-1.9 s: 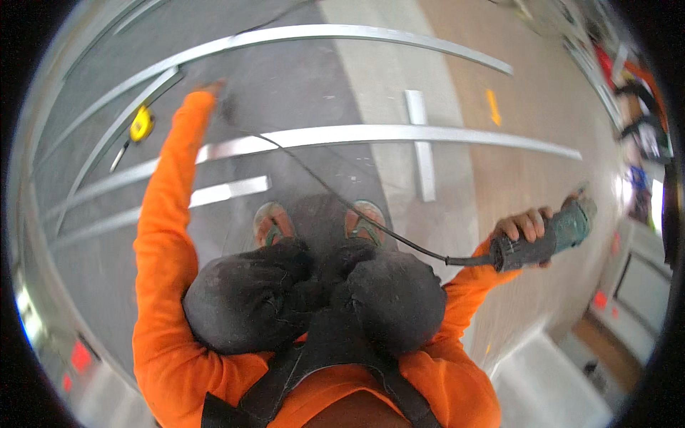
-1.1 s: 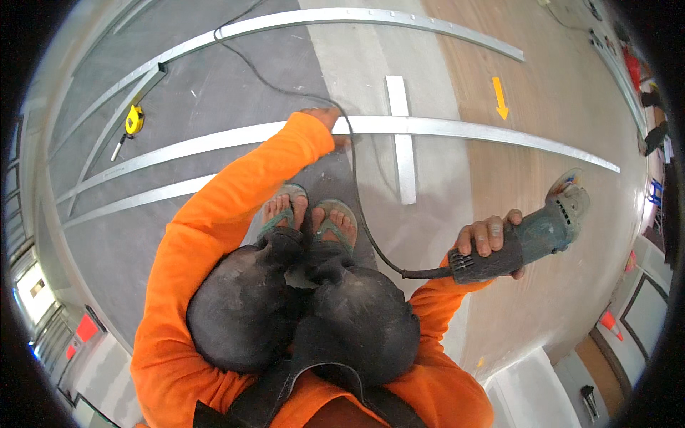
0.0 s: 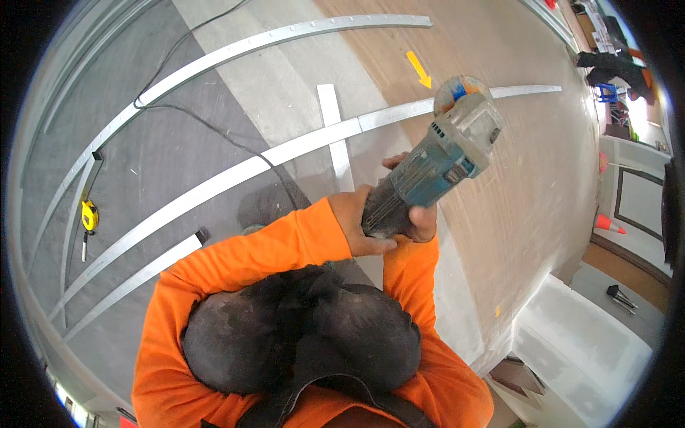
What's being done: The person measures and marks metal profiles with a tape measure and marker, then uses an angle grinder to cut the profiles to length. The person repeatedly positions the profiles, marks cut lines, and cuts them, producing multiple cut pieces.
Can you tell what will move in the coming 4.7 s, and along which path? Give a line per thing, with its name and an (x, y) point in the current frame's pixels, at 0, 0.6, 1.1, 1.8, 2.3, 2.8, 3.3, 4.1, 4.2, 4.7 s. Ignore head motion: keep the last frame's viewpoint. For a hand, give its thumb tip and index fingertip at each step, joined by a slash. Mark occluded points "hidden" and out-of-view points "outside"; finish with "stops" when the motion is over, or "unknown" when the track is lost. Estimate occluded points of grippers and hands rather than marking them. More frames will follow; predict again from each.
corded angle grinder: (430, 166) (424, 181) (418, 184) (436, 181) (469, 202) (461, 183) (437, 143) (424, 135) stops
long silver metal profile: (246, 169) (246, 169) (246, 169) (246, 169) (246, 169) (278, 160) (248, 181) (242, 182) stops
left hand: (385, 239)/(370, 193) (387, 239)/(388, 212) (385, 236)/(370, 211) (336, 160)/(339, 129) (320, 121)/(343, 113) (277, 174)/(272, 148) (298, 168)/(292, 149) (295, 167)/(287, 152) stops
right hand: (416, 202)/(411, 155) (459, 200)/(421, 166) (431, 185)/(412, 179) (429, 181)/(419, 174) (471, 200)/(457, 188) (452, 187)/(448, 179) (429, 161)/(434, 144) (416, 153)/(423, 139) stops

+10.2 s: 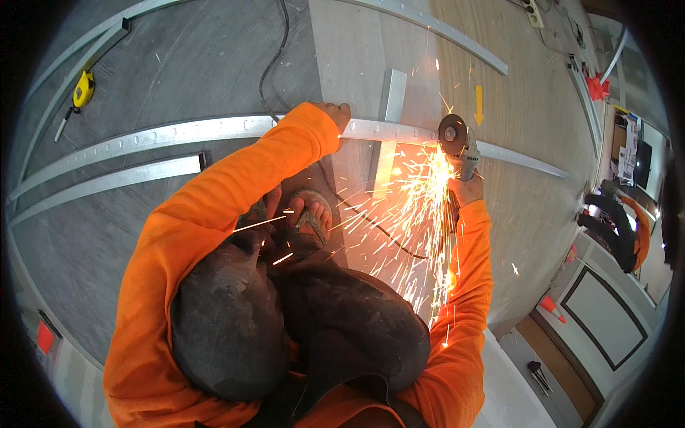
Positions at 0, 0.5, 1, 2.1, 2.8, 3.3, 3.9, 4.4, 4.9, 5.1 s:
corded angle grinder: (463, 168) (460, 177) (471, 174) (464, 169) (463, 171) (460, 176) (472, 181) (472, 173) (464, 168) (463, 165)
long silver metal profile: (255, 126) (254, 125) (256, 135) (257, 137) (255, 137) (255, 135) (252, 142) (256, 132) stops
left hand: (338, 140)/(337, 116) (342, 141)/(337, 117) (339, 147)/(340, 122) (340, 148)/(337, 128) (343, 150)/(339, 126) (341, 147)/(339, 126) (350, 158)/(335, 139) (341, 142)/(344, 118) (342, 143)/(336, 125) (342, 143)/(336, 126)
right hand: (450, 178)/(458, 165) (446, 188)/(457, 175) (458, 187)/(467, 174) (447, 182)/(457, 171) (450, 179)/(455, 167) (447, 189)/(455, 174) (458, 193)/(468, 178) (458, 186)/(467, 171) (448, 180)/(458, 166) (446, 178)/(455, 164)

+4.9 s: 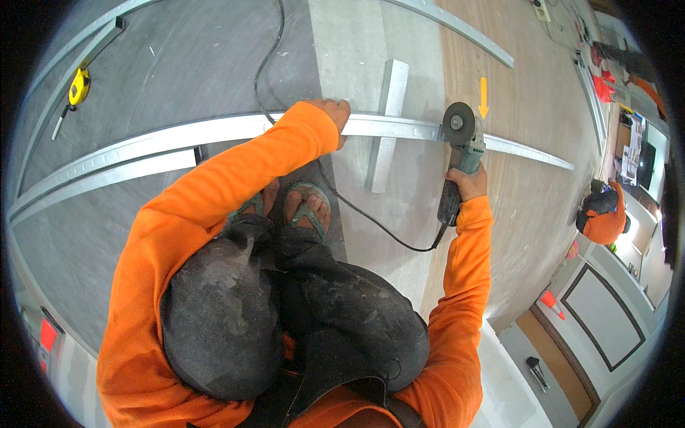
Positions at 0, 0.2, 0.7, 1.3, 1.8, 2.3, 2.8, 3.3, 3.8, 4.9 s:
corded angle grinder: (466, 160) (465, 157) (468, 157) (463, 160) (457, 172) (470, 183) (455, 215) (432, 224) (432, 192) (428, 235)
long silver metal profile: (253, 126) (252, 127) (252, 127) (247, 127) (248, 125) (223, 126) (193, 119) stops
left hand: (339, 134)/(334, 116) (339, 134)/(334, 116) (340, 136)/(336, 115) (341, 137)/(334, 114) (336, 135)/(332, 114) (340, 135)/(332, 111) (263, 68)/(260, 62) (362, 183)/(351, 153) (386, 235)/(384, 210) (361, 194)/(357, 172)
right hand: (449, 172)/(459, 159) (447, 170)/(457, 156) (458, 164)/(460, 153) (452, 169)/(458, 158) (444, 186)/(455, 171) (462, 191)/(470, 180) (470, 223)/(460, 200) (437, 233)/(427, 211) (408, 200)/(412, 193) (406, 225)/(411, 244)

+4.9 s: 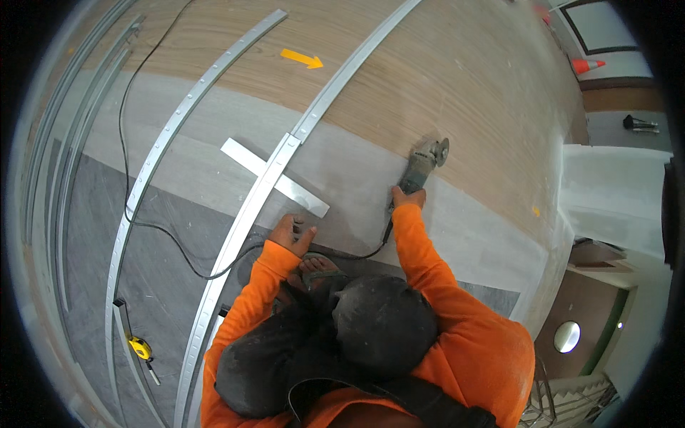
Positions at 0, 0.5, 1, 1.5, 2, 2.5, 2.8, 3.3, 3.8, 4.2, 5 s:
long silver metal profile: (216, 284) (216, 284) (216, 284) (216, 284) (231, 291) (224, 290) (227, 283) (230, 300) (227, 322) (230, 327) (261, 337)
medium-length silver metal profile: (353, 62) (353, 62) (353, 62) (375, 40) (373, 24) outside (200, 18) (63, 169) (88, 288) (87, 278) (72, 278)
left hand: (314, 230)/(299, 220) (314, 230)/(301, 220) (312, 230)/(299, 220) (307, 232)/(293, 225) (286, 237)/(276, 232) (259, 240)/(254, 239) (244, 258)/(241, 254) (234, 261)/(236, 257) (206, 300)/(214, 295) (207, 323)/(215, 318) (225, 360)/(202, 354)
right hand: (394, 188)/(419, 191) (386, 190)/(421, 185) (389, 187)/(422, 184) (331, 106)/(353, 112) (335, 38)/(351, 38) outside (194, 50)/(195, 48) (130, 148)/(120, 123) (115, 230)/(103, 218) (97, 233)/(87, 228) (146, 303)/(141, 294)

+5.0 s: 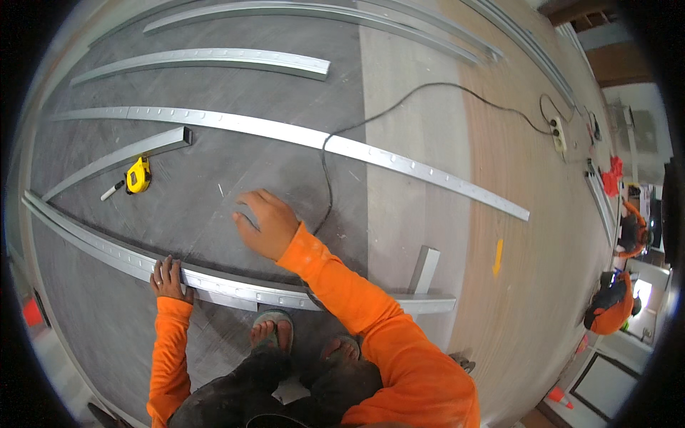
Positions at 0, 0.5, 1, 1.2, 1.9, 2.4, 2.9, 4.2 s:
long silver metal profile: (198, 279) (200, 279) (167, 275) (200, 271) (181, 231) (144, 243) (133, 267) (147, 279)
long silver metal profile: (294, 134) (294, 134) (294, 134) (294, 134) (294, 134) (294, 134) (294, 134) (258, 130)
left hand: (183, 290)/(175, 264) (195, 271)/(180, 241) (204, 258)/(197, 265) (214, 239)/(223, 254) (142, 219)/(151, 225) (157, 221)/(162, 232) (127, 238)/(127, 254) (193, 250)/(188, 251)
right hand: (233, 218)/(237, 202) (359, 213)/(359, 202) (359, 245)/(360, 234) (392, 239)/(393, 227) (347, 301)/(359, 297) (349, 284)/(356, 276) (423, 260)/(429, 257) (376, 169)/(388, 152)

